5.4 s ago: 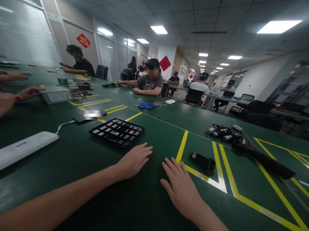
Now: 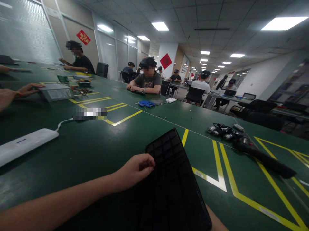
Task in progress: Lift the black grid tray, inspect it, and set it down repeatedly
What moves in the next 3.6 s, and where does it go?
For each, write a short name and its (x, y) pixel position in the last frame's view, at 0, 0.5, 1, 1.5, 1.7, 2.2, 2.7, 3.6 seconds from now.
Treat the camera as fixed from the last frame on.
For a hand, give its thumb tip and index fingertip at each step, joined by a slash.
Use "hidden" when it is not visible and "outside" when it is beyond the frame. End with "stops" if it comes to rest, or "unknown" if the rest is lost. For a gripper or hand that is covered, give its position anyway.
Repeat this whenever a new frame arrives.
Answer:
black grid tray: (173, 183) (172, 182) (160, 169) (110, 129) (111, 128) (109, 130) (109, 130) (112, 131)
small black plastic bracket: hidden hidden hidden (201, 157) (199, 157) (205, 162) (201, 158) (200, 158)
left hand: (151, 171)/(153, 170) (150, 167)/(152, 161) (145, 164)/(143, 155) (114, 127)/(105, 132) (113, 123)/(115, 123) (143, 153)/(151, 144) (147, 167)/(156, 161) (111, 128)/(102, 131)

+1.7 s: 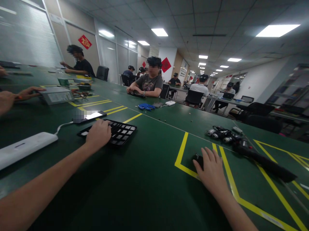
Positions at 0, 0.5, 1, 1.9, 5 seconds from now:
black grid tray: (111, 132) (109, 134) (109, 134) (112, 135) (171, 188)
small black plastic bracket: (200, 161) (206, 166) (202, 162) (201, 162) hidden
left hand: (113, 127)/(115, 127) (144, 157)/(151, 148) (147, 171)/(156, 165) (111, 132)/(102, 134) (151, 176)/(154, 175)
right hand: (194, 160)/(201, 149) (173, 172)/(171, 159) (199, 162)/(201, 156) (199, 162)/(201, 156) unknown

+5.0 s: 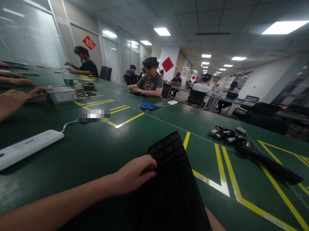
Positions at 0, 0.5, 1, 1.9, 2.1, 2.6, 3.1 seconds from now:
black grid tray: (172, 185) (172, 184) (153, 152) (117, 133) stops
small black plastic bracket: hidden hidden hidden (204, 164) (204, 164) (198, 161) (198, 162)
left hand: (152, 174)/(155, 172) (153, 170)/(153, 165) (141, 152)/(138, 146) (144, 165)/(159, 160) (152, 175)/(162, 164) (157, 218)/(178, 201) (138, 156)/(142, 157)

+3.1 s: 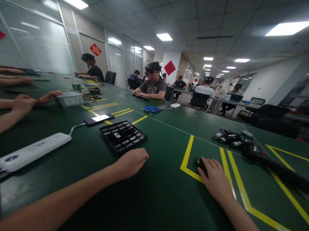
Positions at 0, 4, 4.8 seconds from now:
black grid tray: (123, 136) (164, 163) (130, 138)
small black plastic bracket: (203, 166) hidden (215, 169)
left hand: (142, 159)/(147, 160) (151, 162)/(149, 154) (146, 165)/(160, 157)
right hand: (200, 167)/(202, 158) (187, 170)/(185, 156) (174, 180)/(174, 164)

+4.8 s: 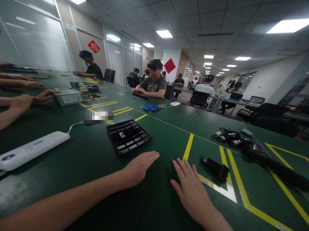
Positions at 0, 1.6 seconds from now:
small black plastic bracket: (215, 168) (209, 164)
left hand: (145, 164)/(159, 156) (124, 133)/(123, 128)
right hand: (173, 179)/(173, 162) (207, 165)/(209, 155)

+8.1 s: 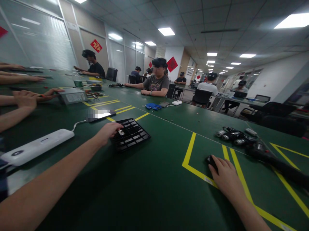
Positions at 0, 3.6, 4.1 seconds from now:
black grid tray: (129, 134) (180, 187) (180, 187)
left hand: (122, 127)/(121, 127) (160, 173)/(160, 175) (161, 167)/(158, 164)

